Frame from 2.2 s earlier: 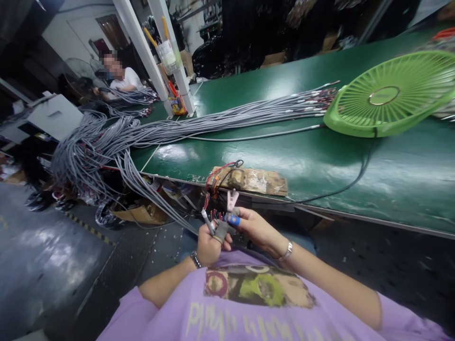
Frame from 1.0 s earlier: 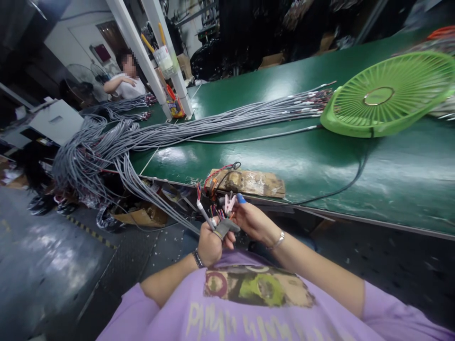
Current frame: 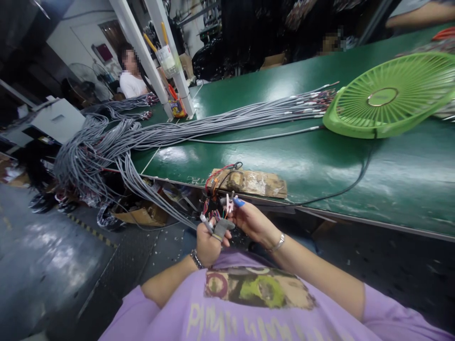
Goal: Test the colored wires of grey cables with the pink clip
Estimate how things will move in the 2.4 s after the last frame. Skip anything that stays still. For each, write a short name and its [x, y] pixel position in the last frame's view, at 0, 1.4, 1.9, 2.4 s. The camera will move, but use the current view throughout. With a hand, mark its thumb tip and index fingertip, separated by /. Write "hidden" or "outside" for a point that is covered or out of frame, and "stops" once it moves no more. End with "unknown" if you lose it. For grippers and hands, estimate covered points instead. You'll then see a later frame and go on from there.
pink clip: [229, 204] [221, 190] stops
grey cables with colored wire ends: [211, 231] hidden hidden [192, 219]
right hand: [232, 196]/[227, 205] [231, 199]/[227, 202] [234, 212]/[233, 212] [239, 222]/[240, 222]

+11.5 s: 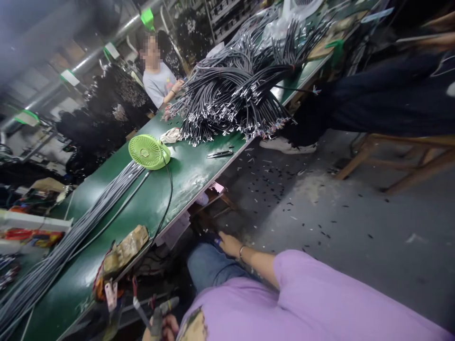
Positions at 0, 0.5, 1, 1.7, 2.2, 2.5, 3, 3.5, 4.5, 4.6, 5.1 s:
grey cables with colored wire ends: hidden [163, 329] outside [169, 337] [192, 290] [184, 297] outside outside [195, 298] [194, 300] [176, 321]
right hand: [214, 243]/[213, 237] [213, 271]/[204, 253] [216, 261]/[209, 259] [202, 292]/[206, 289] [182, 286]/[185, 273] [171, 297]/[185, 286] [141, 336]/[165, 315] outside/[158, 326] [174, 289]/[191, 282] [171, 292]/[190, 283] [158, 312]/[179, 298]

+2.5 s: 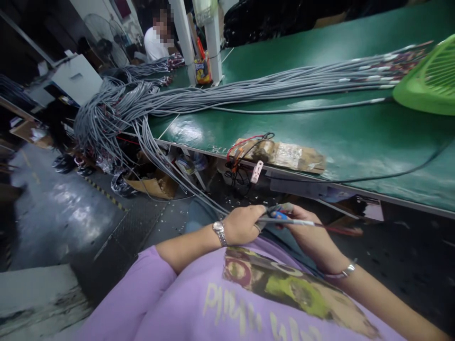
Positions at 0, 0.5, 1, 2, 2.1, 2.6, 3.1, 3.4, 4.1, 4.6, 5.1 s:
grey cables with colored wire ends: [263, 220] [226, 212] [216, 205] [261, 227] [261, 227] [242, 219] [228, 213] [232, 219] [234, 217] [222, 206] [226, 208]
left hand: [261, 223]/[266, 222] [243, 210]/[237, 220] [233, 203]/[229, 215] [253, 226]/[257, 223] [252, 227]/[256, 223] [235, 224]/[240, 226] [248, 210]/[243, 224] [254, 223]/[250, 243] [257, 225]/[245, 230] [241, 202]/[238, 216] [247, 207]/[237, 220]
right hand: [268, 213]/[273, 218] [233, 203]/[241, 209] [227, 204]/[238, 209] [267, 210]/[270, 219] [266, 210]/[270, 219] [251, 206]/[257, 215] [256, 208]/[255, 215] [250, 213]/[251, 220] [241, 212]/[245, 216] [240, 199]/[243, 206] [236, 199]/[241, 206]

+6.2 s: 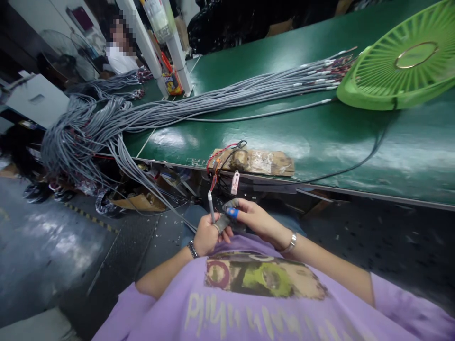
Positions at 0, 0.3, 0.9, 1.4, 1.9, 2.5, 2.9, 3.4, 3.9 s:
grey cables with colored wire ends: [213, 220] [215, 220] [212, 220] [207, 218] [211, 221] [233, 219] [246, 225] [240, 221] [211, 203]
left hand: [232, 215]/[228, 229] [233, 215]/[229, 228] [227, 211]/[227, 227] [222, 207]/[220, 220] [226, 211]/[225, 226] [235, 223]/[234, 225] [241, 224]/[242, 218] [237, 222]/[237, 219] [229, 203]/[229, 210]

